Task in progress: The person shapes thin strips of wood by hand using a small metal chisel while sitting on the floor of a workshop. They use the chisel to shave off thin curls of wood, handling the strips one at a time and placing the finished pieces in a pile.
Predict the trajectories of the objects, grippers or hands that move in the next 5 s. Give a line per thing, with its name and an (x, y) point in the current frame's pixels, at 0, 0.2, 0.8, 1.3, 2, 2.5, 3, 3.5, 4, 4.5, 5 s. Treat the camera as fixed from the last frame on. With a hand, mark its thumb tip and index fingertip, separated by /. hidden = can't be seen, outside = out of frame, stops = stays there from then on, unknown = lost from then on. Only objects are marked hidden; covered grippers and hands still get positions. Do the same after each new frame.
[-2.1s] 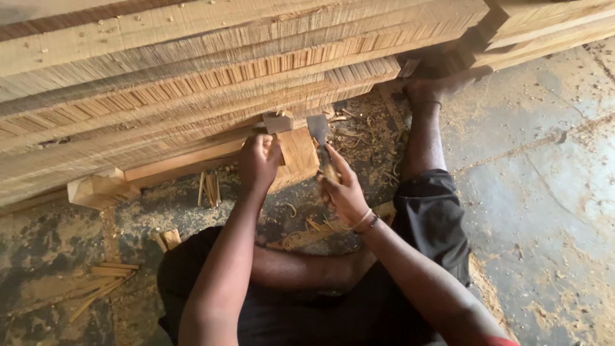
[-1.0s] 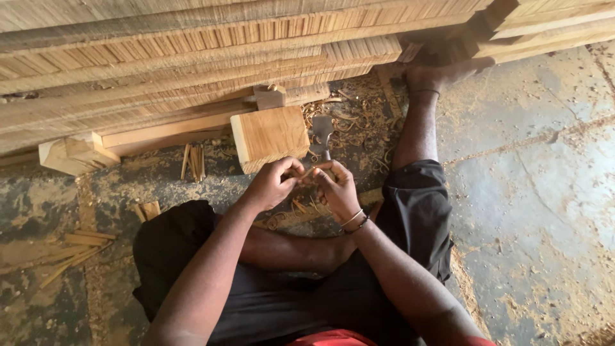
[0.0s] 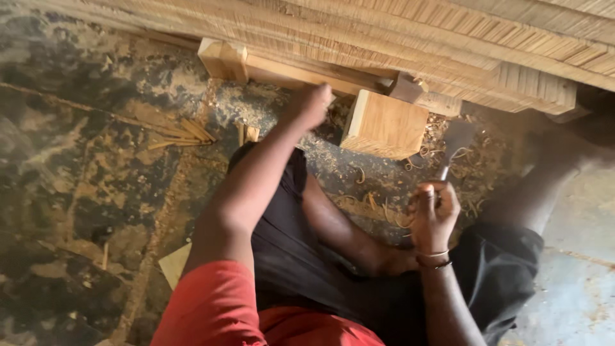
wide metal chisel with wooden handle: (445, 174) (439, 178) (574, 312) (436, 181) (394, 182) (400, 183) (405, 185) (408, 180) (404, 181) (392, 182) (389, 176)
thin wood strip: hidden hidden hidden hidden hidden (328, 106) (387, 119) (397, 125) (398, 122) stops
left hand: (320, 103)/(321, 105) (301, 84)/(300, 93) (288, 88)/(287, 90) (224, 100)/(230, 98) (210, 125)/(212, 127) (319, 85)/(327, 84) (378, 125)/(378, 126) (389, 140)/(391, 132) (388, 137)/(395, 127) (427, 188)/(422, 186) (424, 181)/(412, 182)
right hand: (423, 182)/(420, 187) (407, 202)/(409, 202) (437, 297)/(463, 283) (397, 200)/(409, 202) (375, 200)/(378, 201) (380, 202)/(383, 203) (384, 201)/(388, 202) (390, 197)/(394, 188) (397, 199)/(409, 177) (379, 204)/(383, 195) (378, 200)/(381, 190)

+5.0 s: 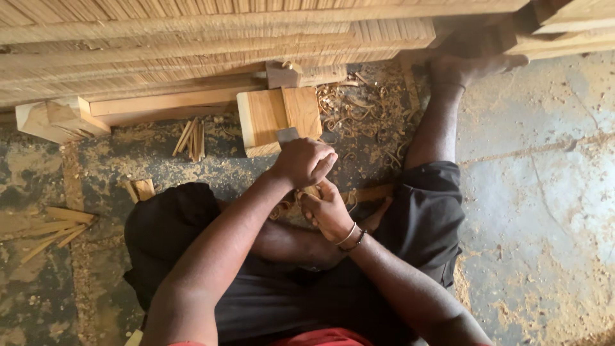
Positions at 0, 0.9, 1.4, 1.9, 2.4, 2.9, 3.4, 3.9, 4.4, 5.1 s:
wide metal chisel with wooden handle: (301, 167) (300, 163) (294, 116) (348, 130) (320, 147) (313, 155) (299, 170) (297, 146) (322, 115) (320, 147)
left hand: (334, 157)/(325, 162) (334, 150)/(326, 158) (328, 100)/(319, 104) (279, 116)/(277, 118) (291, 124)/(291, 113) (283, 123)/(284, 114) (334, 166)/(325, 170) (329, 135)/(323, 140) (296, 100)/(300, 108) (284, 123)/(283, 120)
right hand: (300, 196)/(299, 185) (299, 189)/(298, 180) (290, 147)/(290, 140) (336, 150)/(354, 121) (312, 168)/(324, 139) (308, 175)/(317, 146) (296, 197)/(299, 188) (294, 170)/(293, 161) (310, 143)/(324, 107) (313, 174)/(325, 139)

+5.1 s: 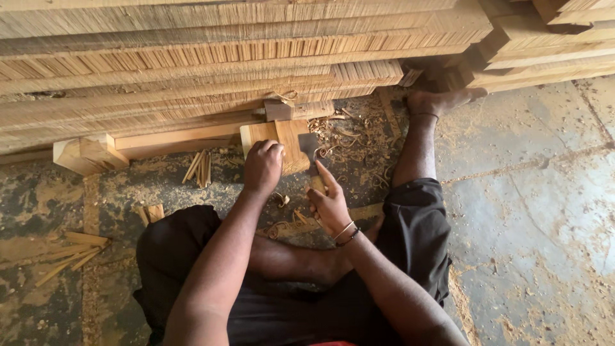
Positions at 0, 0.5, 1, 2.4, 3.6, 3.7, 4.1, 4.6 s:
wide metal chisel with wooden handle: (313, 168) (304, 182) (291, 178) (326, 162) (309, 173) (306, 177) (294, 185) (288, 154)
left hand: (282, 151)/(280, 148) (300, 154)/(299, 142) (320, 169)/(318, 172) (295, 171)/(284, 177) (292, 152)/(283, 138) (306, 158)/(302, 152) (324, 173)/(319, 178) (314, 137)/(312, 140)
right hand: (308, 191)/(318, 162) (300, 209)/(305, 178) (290, 203)/(290, 196) (317, 180)/(333, 155) (305, 194)/(312, 167) (302, 201)/(309, 172) (293, 206)/(294, 199) (286, 176)/(285, 167)

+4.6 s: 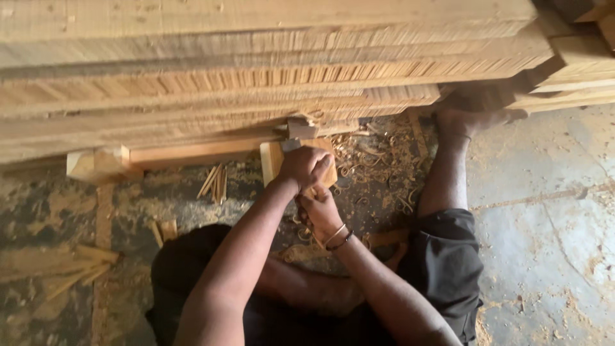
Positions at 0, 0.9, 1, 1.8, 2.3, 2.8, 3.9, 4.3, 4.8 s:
wide metal chisel with wooden handle: (302, 173) (327, 188) (324, 190) (322, 197) (313, 200) (311, 197) (306, 161) (316, 164) (353, 186)
thin wood strip: (291, 152) (287, 151) (289, 149) (294, 145) (297, 149) (297, 149) (297, 149) (297, 149) (303, 143)
left hand: (331, 157)/(327, 158) (289, 167)/(289, 165) (290, 166)/(290, 164) (308, 167)/(306, 160) (340, 189)/(334, 193) (340, 188)/(336, 191) (332, 144)/(326, 150) (281, 165)/(284, 165) (309, 168)/(306, 160)
right hand: (298, 196)/(298, 187) (319, 213)/(331, 181) (318, 214)/(328, 182) (318, 223)/(326, 190) (309, 225)/(309, 215) (309, 226)/(310, 217) (303, 187)/(301, 176) (322, 174)/(317, 155) (352, 201)/(357, 179)

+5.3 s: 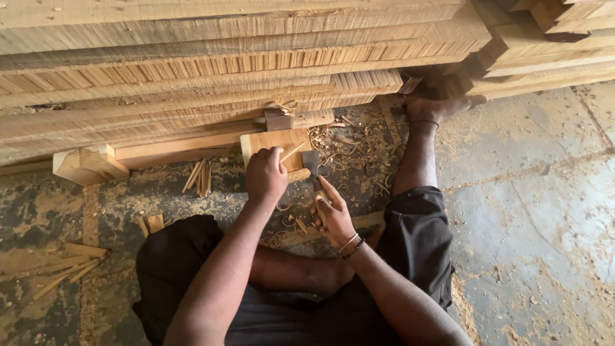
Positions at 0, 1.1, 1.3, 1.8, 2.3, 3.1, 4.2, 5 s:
thin wood strip: (290, 154) (300, 181) (301, 181) (306, 171) (281, 161) (288, 150) (268, 150) (191, 170)
left hand: (278, 159)/(278, 152) (290, 169)/(299, 168) (291, 167)/(300, 166) (302, 172)/(309, 167) (278, 156)/(276, 150) (283, 146)/(281, 133) (262, 143)/(261, 133) (170, 160)/(173, 154)
right hand: (317, 198)/(321, 177) (310, 192)/(300, 194) (312, 192)/(301, 193) (314, 188)/(307, 194) (307, 197)/(301, 190) stops

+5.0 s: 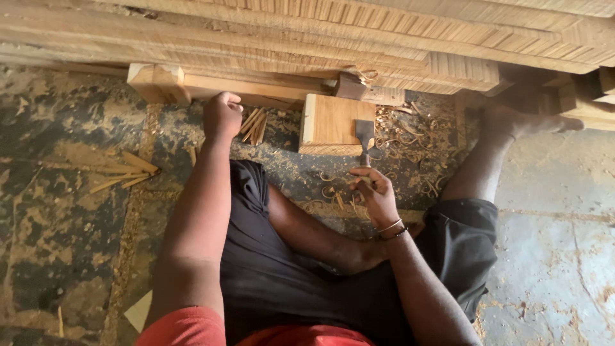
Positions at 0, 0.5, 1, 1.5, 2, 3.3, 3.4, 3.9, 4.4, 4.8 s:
wide metal chisel with wooden handle: (365, 159) (355, 157) (357, 157) (361, 159) (365, 158) (369, 163) (368, 163) (366, 167) (350, 173) (348, 170)
thin wood strip: hidden hidden hidden (262, 101) (344, 126) (351, 115) (352, 116) (354, 110) (351, 114) (351, 114)
left hand: (234, 104)/(238, 99) (126, 158)/(132, 149) (138, 154)/(140, 158) (254, 101)/(253, 82) (337, 108)/(338, 106) (345, 135)/(347, 123) (345, 135)/(348, 124) (353, 133)/(355, 115) (381, 176)/(372, 178) (379, 174)/(370, 175)
right hand: (357, 181)/(352, 172) (349, 177)/(345, 167) (350, 177)/(348, 167) (355, 182)/(350, 171) (355, 181)/(351, 171) (362, 181)/(373, 158) (364, 179)/(376, 158) (361, 185)/(371, 162) (340, 197)/(343, 193) (340, 193)/(341, 189)

